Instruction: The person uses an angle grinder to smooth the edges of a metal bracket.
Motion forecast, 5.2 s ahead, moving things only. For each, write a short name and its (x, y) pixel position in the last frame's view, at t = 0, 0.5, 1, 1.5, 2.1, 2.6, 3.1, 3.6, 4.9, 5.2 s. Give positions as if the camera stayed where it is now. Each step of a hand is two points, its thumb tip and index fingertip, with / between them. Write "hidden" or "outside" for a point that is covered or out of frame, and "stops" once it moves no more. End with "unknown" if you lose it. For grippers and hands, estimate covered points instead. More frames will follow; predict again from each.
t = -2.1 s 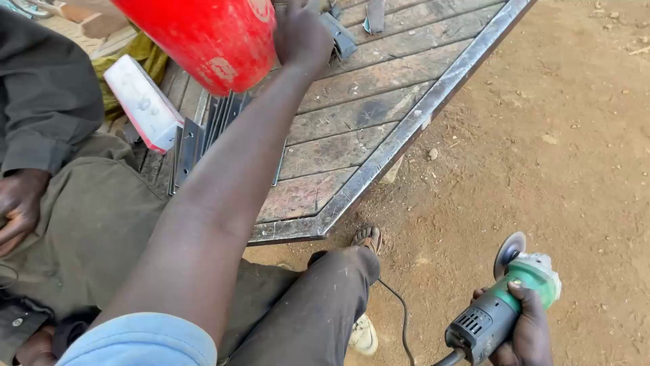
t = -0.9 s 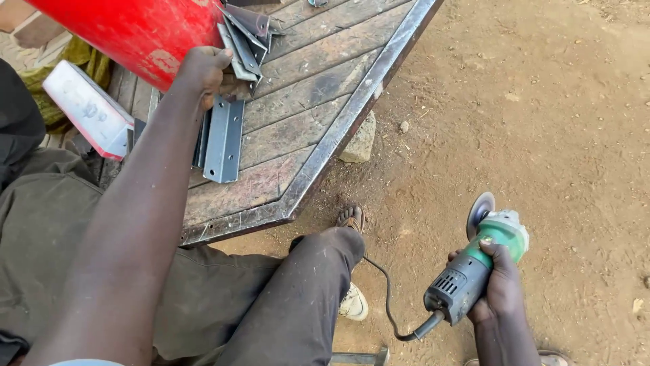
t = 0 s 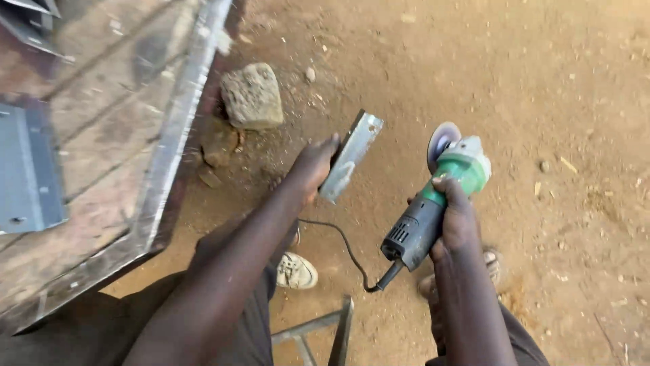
green angle grinder: (439, 197) (454, 180) (444, 168) (444, 171) (451, 166) (455, 166) (453, 165) (447, 169) (466, 169) (468, 165)
metal angle bracket with holes: (351, 157) (395, 140) (395, 137) (399, 147) (398, 129) (399, 134) (400, 138) (396, 140) (410, 122) (412, 127)
left hand: (337, 137)/(351, 149) (378, 119)/(367, 138) (384, 112)/(388, 118) (394, 122)/(395, 128) (382, 108)/(389, 134) (386, 114)/(401, 135) (391, 117)/(406, 136) (390, 117)/(387, 139) (401, 108)/(403, 123) (402, 129)/(406, 129)
right hand: (429, 182)/(437, 187) (436, 184)/(458, 174) (424, 173)/(447, 164) (423, 174)/(450, 164) (432, 169)/(457, 160) (435, 169)/(461, 166) (431, 170)/(459, 161) (426, 177)/(456, 162) (447, 170)/(468, 165) (446, 167)/(472, 160)

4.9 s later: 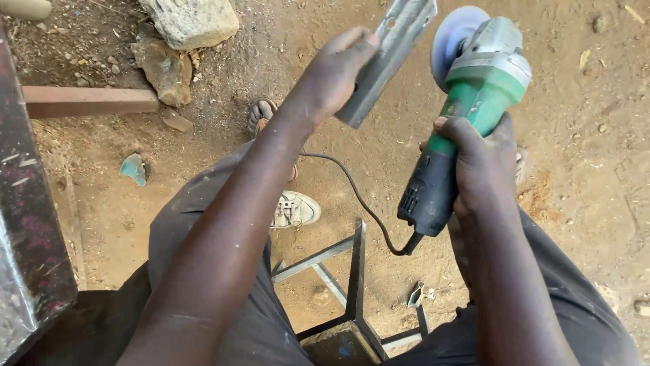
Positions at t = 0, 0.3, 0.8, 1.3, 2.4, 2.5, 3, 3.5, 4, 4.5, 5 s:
green angle grinder: (467, 120) (470, 115) (458, 119) (462, 115) (442, 129) (452, 126) (436, 128) (399, 135) (412, 132) (408, 134) (410, 126)
metal angle bracket with holes: (388, 59) (391, 63) (381, 71) (380, 56) (392, 41) (365, 35) (304, 30) (289, 30) (293, 40) (289, 39) (287, 38)
left hand: (373, 39)/(377, 60) (378, 68)/(383, 65) (376, 67)/(379, 75) (368, 56)/(375, 63) (379, 43)/(384, 51) (356, 39)/(365, 31) outside outside outside outside outside
right hand: (442, 125)/(470, 112) (442, 122)/(476, 106) (426, 128)/(466, 111) (434, 126)/(469, 107) (419, 129)/(445, 118) (429, 130)/(456, 118) (412, 138)/(440, 119) (377, 160)/(405, 124) (386, 154)/(419, 125) (385, 158)/(415, 124) (386, 160)/(418, 115)

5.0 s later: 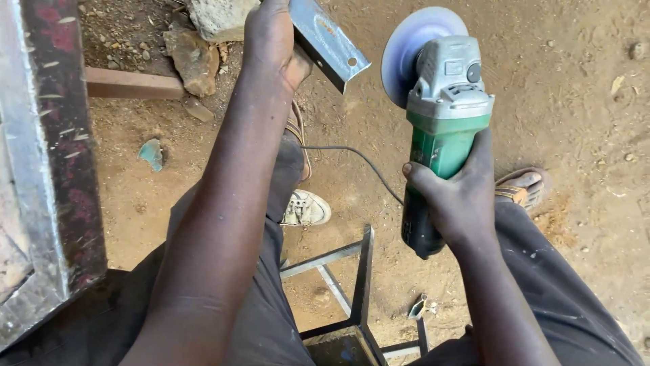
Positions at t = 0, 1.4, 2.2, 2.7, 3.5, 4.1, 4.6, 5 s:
green angle grinder: (440, 137) (435, 148) (410, 167) (412, 166) (407, 160) (409, 160) (413, 167) (428, 149)
metal angle bracket with holes: (324, 39) (317, 32) (319, 17) (317, 19) (316, 22) (317, 19) (298, 35) (319, 9)
right hand: (411, 168)/(448, 126) (408, 171)/(436, 139) (406, 182)/(387, 170) (409, 182)/(391, 165) (393, 186)/(405, 155) (399, 186)/(400, 158) (410, 186)/(391, 164) (407, 174)/(430, 143)

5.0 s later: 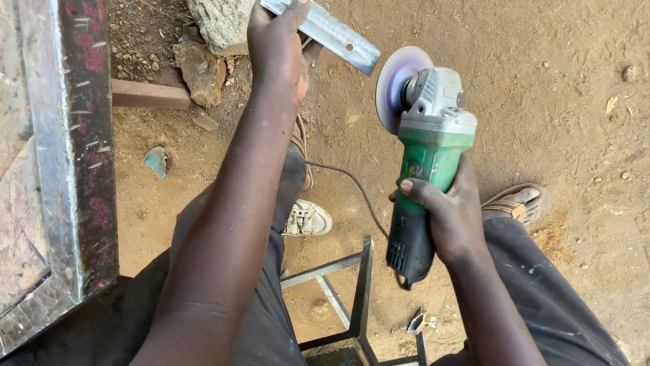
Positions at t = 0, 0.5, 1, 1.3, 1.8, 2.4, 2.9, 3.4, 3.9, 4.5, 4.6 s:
green angle grinder: (427, 163) (432, 157) (432, 158) (425, 161) (424, 168) (421, 172) (394, 184) (394, 181) (406, 176) (415, 151) (420, 150)
metal angle bracket with holes: (324, 28) (338, 48) (343, 49) (338, 50) (321, 30) (310, 44) (299, 44) (299, 48) (300, 36) (319, 59) (320, 55)
left hand: (304, 6)/outside (321, 4)/(323, 17) (325, 10)/(326, 12) (319, 13)/(318, 8) (289, 10)/outside outside outside/(267, 0) outside/(259, 7) outside (271, 17)/(268, 26) (267, 14)/(266, 23)
right hand: (406, 186)/(428, 156) (407, 183)/(441, 149) (408, 181)/(446, 163) (402, 185)/(439, 165) (401, 185)/(431, 164) (407, 184)/(414, 165) (381, 204)/(383, 179) (380, 209)/(393, 174) (385, 199)/(404, 161) (395, 187)/(438, 163) (398, 183)/(440, 158)

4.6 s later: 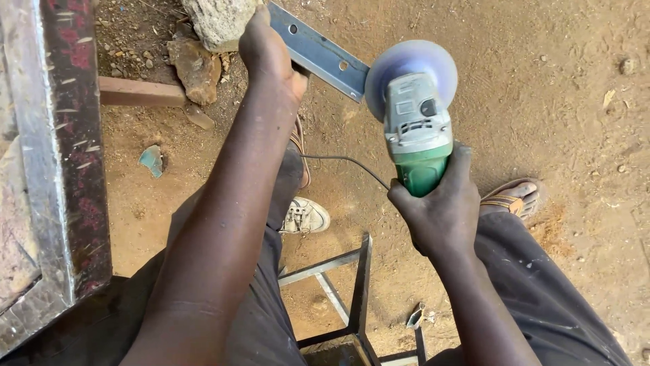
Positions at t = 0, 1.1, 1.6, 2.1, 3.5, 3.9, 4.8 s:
green angle grinder: (418, 148) (405, 172) (407, 172) (412, 167) (520, 151) (496, 153) (473, 157)
metal angle bracket with holes: (317, 53) (315, 53) (315, 50) (316, 49) (368, 120) (395, 112) (391, 94)
left hand: (263, 12)/(262, 21) (268, 6)/(269, 16) (265, 12)/(287, 12) (266, 15)/(275, 17) (401, 67)/(384, 85) (414, 74)/(397, 118) (384, 58)/(380, 83)
right hand: (397, 182)/(439, 156) (387, 201)/(403, 163) (388, 204)/(403, 168) (396, 197)/(411, 159) (496, 152)/(528, 147) (473, 155)/(504, 145) (449, 161)/(484, 148)

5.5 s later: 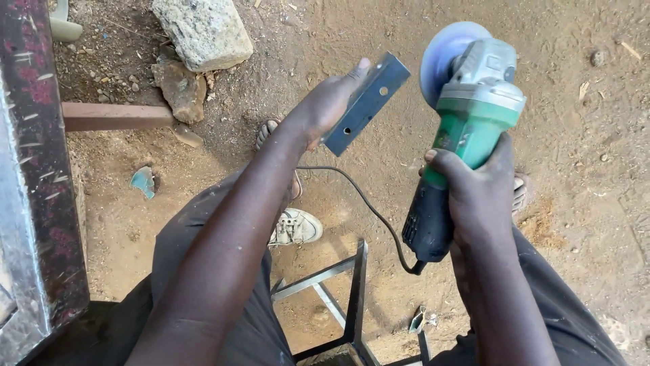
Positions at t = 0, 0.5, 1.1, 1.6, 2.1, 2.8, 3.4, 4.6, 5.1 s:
green angle grinder: (462, 142) (467, 144) (428, 165) (433, 165) (417, 165) (425, 163) (421, 160) (416, 167) (408, 172)
metal angle bracket with holes: (367, 105) (360, 88) (355, 87) (335, 66) (336, 68) (347, 79) (320, 97) hidden hidden
left hand: (365, 61)/(372, 99) (348, 50)/(361, 84) (350, 58)/(343, 85) (316, 36)/(316, 62) (317, 37)/(319, 60) (342, 55)/(340, 77) (287, 36)/(345, 69) outside outside
right hand: (434, 154)/(469, 137) (441, 156)/(469, 139) (414, 171)/(427, 151) (416, 171)/(435, 148) (400, 178)/(417, 153) (408, 172)/(427, 151) (409, 156)/(422, 147) (418, 150)/(408, 141) (406, 155)/(399, 149)

